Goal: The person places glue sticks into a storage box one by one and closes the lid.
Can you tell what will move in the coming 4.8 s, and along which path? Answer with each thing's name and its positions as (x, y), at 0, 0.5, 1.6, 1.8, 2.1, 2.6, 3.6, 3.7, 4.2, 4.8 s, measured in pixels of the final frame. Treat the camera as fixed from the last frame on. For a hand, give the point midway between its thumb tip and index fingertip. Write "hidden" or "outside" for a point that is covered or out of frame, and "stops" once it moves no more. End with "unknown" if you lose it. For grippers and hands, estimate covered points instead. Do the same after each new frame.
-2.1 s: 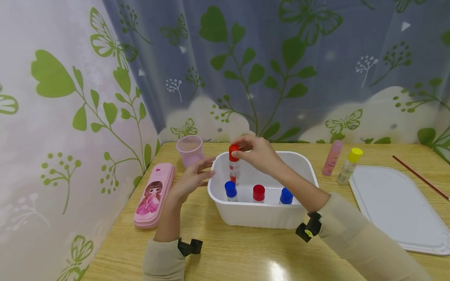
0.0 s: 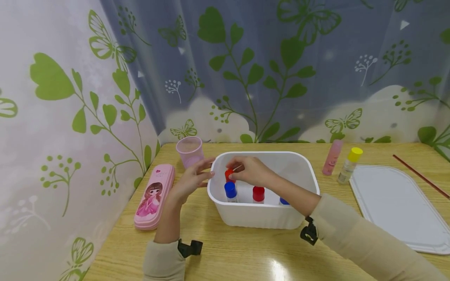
yellow-capped glue stick: (350, 165) (350, 165) (350, 165) (350, 166) (350, 166) (353, 159) (329, 135) (323, 135) (292, 140) (268, 152)
right hand: (228, 171) (250, 155) (351, 146) (348, 150) (348, 151) (351, 143) (329, 116) (322, 115) (291, 122) (266, 138)

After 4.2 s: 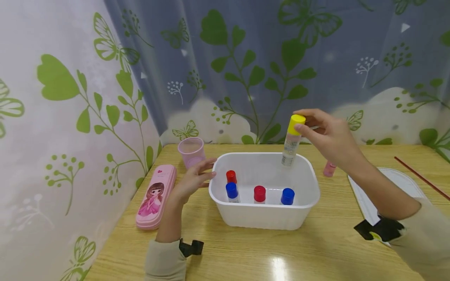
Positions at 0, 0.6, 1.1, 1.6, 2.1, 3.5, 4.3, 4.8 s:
yellow-capped glue stick: (292, 140) (269, 153) (261, 163) (259, 171) (259, 175) stops
pink glue stick: (329, 169) (329, 169) (329, 169) (329, 169) (329, 169) (329, 169) (329, 169) (334, 157)
right hand: (292, 123) (267, 138) (259, 150) (256, 162) (255, 170) (256, 170) (325, 132) (337, 141)

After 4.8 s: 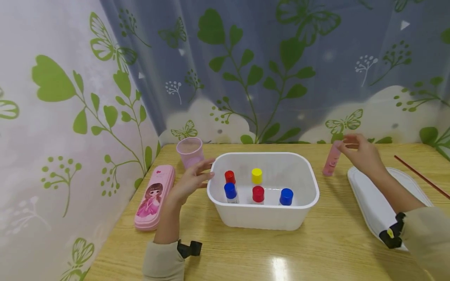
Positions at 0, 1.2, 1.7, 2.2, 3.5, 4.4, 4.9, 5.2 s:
pink glue stick: (333, 158) (330, 146) (324, 135) (304, 143) (282, 175) (282, 181) stops
right hand: (336, 140) (328, 129) (323, 117) (304, 126) (278, 160) (277, 169) stops

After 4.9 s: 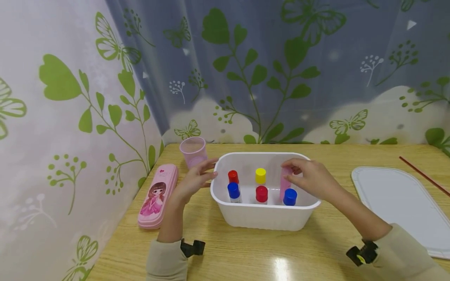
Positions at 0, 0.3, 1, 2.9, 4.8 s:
white storage box lid: (402, 210) (402, 210) (402, 210) (402, 210) (403, 199)
right hand: (281, 171) (281, 170) (299, 159) unknown

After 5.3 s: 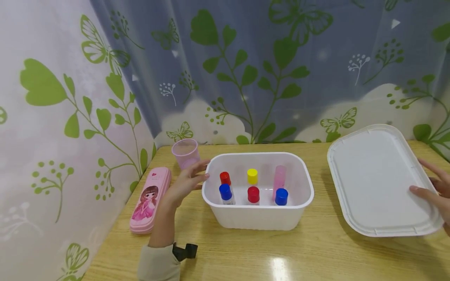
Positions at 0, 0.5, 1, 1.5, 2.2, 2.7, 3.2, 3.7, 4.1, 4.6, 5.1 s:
white storage box lid: (382, 181) (374, 160) (361, 145) (326, 143) (289, 154) (277, 157) (266, 161) (257, 165) (255, 169) (257, 173) (258, 175)
right hand: (404, 169) (392, 150) (377, 141) (338, 155) (301, 173) (286, 183) (278, 176) (293, 156) (294, 158) (296, 162) (297, 167)

